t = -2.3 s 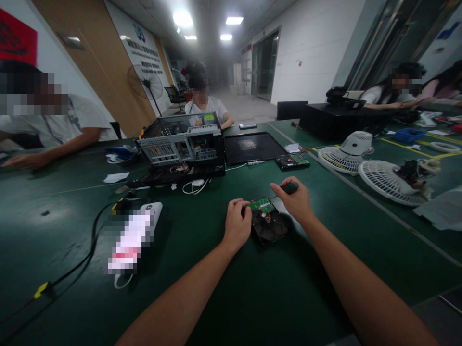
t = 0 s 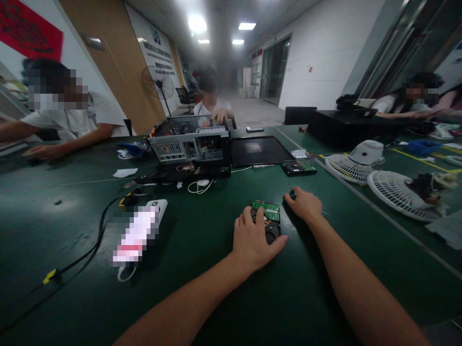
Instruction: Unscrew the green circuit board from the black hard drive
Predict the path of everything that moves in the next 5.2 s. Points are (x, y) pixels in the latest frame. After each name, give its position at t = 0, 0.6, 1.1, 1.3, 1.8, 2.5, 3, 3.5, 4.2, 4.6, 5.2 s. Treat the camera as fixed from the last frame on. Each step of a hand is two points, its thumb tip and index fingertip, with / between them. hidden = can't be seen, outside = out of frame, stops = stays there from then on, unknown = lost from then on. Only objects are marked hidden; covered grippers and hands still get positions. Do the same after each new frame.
black hard drive: (267, 227) (268, 221) (262, 210) (262, 210) (267, 216) (268, 216) (265, 210) (261, 207) (256, 212) stops
green circuit board: (267, 210) (271, 207) (269, 199) (269, 198) (276, 206) (278, 206) (276, 205) (272, 206) (268, 211) (268, 211) (270, 215)
screwdriver with dark green handle: (295, 196) (297, 197) (296, 199) (295, 198) (296, 202) (296, 201) (298, 199) (295, 200) (290, 223) (292, 225) (301, 194)
left hand: (284, 235)/(263, 207) (279, 244)/(265, 203) (269, 228)/(252, 198) (269, 227)/(252, 199) (268, 234)/(264, 206) (271, 234)/(263, 206) (258, 224)/(256, 200) (251, 221)/(248, 198) (276, 240)/(286, 216) (280, 240)/(285, 217) (272, 232)/(262, 212)
right hand: (285, 193)/(293, 191) (290, 196)/(293, 195) (293, 198)/(294, 198) (292, 198)/(293, 198) (285, 202)/(285, 203) (285, 202)/(284, 201) (287, 200)/(285, 198) (284, 199)/(280, 193) (289, 236)/(285, 238) (295, 237)/(285, 243) (310, 178)/(302, 187)

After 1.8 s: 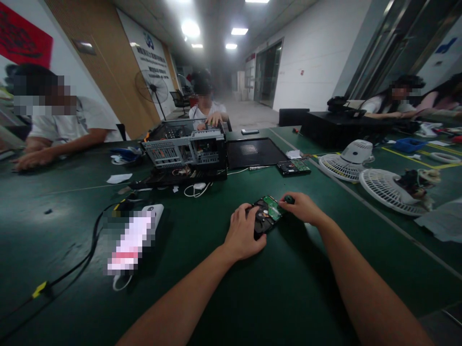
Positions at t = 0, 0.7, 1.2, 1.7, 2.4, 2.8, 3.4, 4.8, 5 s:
black hard drive: (263, 217) (264, 216) (260, 211) (257, 208) (252, 213) stops
green circuit board: (271, 207) (273, 207) (271, 206) (267, 207) (264, 212) (264, 212) (266, 216) stops
screwdriver with dark green handle: (291, 202) (291, 201) (293, 199) (290, 200) (284, 223) (286, 225) (295, 194) (278, 199) (277, 201)
left hand: (264, 235)/(259, 207) (267, 234)/(259, 207) (254, 225)/(252, 202) (247, 223)/(244, 200) (272, 240)/(281, 216) (276, 240)/(280, 217) (268, 233)/(258, 214) (265, 233)/(261, 216) (265, 233)/(261, 216)
right hand: (280, 202)/(280, 204) (280, 202)/(280, 202) (282, 200)/(280, 199) (279, 199)/(275, 194) (284, 235)/(280, 238) (289, 237)/(281, 243) (303, 179)/(296, 187) (284, 187)/(271, 189) (284, 191)/(277, 193)

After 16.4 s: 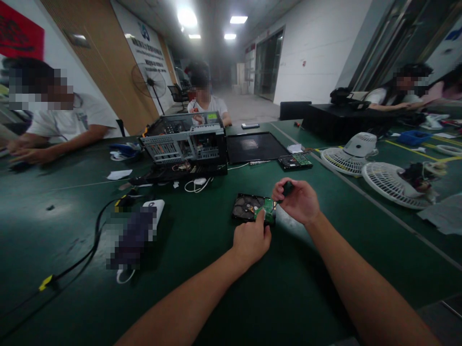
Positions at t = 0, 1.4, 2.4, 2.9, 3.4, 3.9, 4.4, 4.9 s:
black hard drive: (253, 210) (253, 209) (258, 210) (257, 186) (289, 190) (313, 187) (323, 180) (327, 178)
green circuit board: (266, 210) (265, 210) (266, 210) (263, 184) (290, 178) (311, 173) (314, 171) (298, 182)
screwdriver with dark green handle: (285, 191) (289, 189) (291, 200) (287, 223) (287, 223) (274, 226) (256, 223) (250, 226)
left hand: (267, 227)/(263, 211) (186, 193)/(165, 189) (258, 226)/(267, 191) (266, 199)/(250, 173) (299, 188)/(281, 177) (277, 221)/(277, 213) (262, 212)/(262, 208) (259, 207)/(256, 196)
right hand: (292, 181)/(287, 183) (297, 177)/(295, 175) (286, 198)/(283, 195) (278, 194)/(278, 194) (303, 180)/(281, 180) (324, 169)/(302, 178) (320, 164)/(315, 177) (323, 167)/(317, 174)

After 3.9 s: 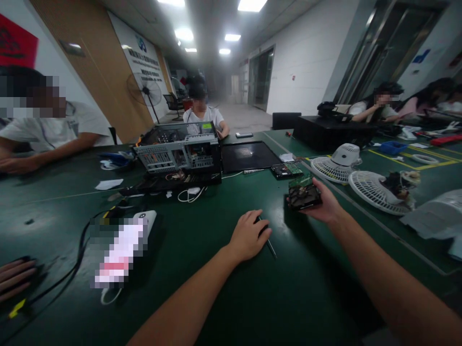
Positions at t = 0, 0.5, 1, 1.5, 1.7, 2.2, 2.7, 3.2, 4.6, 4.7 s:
black hard drive: (303, 196) (312, 188) (316, 187) (299, 218) (294, 224) (257, 235) (248, 241) (258, 231) stops
green circuit board: (301, 183) (303, 180) (289, 190) (289, 190) (289, 190) (289, 190) (289, 190) (289, 190) (322, 189) (324, 189)
screwdriver with dark green handle: (266, 236) (248, 234) (243, 236) (243, 232) (234, 211) (226, 206) (256, 225) (311, 188) (334, 188) (335, 188)
left hand: (270, 231)/(270, 222) (255, 221)/(256, 217) (252, 216)/(249, 205) (248, 215)/(245, 206) (243, 216)/(242, 208) (231, 201)/(232, 194) (261, 213)/(254, 203) (270, 251)/(260, 208) (260, 256)/(261, 210) (260, 255)/(261, 210)
right hand: (312, 179)/(293, 187) (310, 173)/(305, 185) (312, 176)/(306, 182) (308, 207)/(300, 207) (301, 210)/(298, 212) (271, 242)/(266, 248) (259, 235)/(256, 223) (300, 189)/(305, 196) unknown

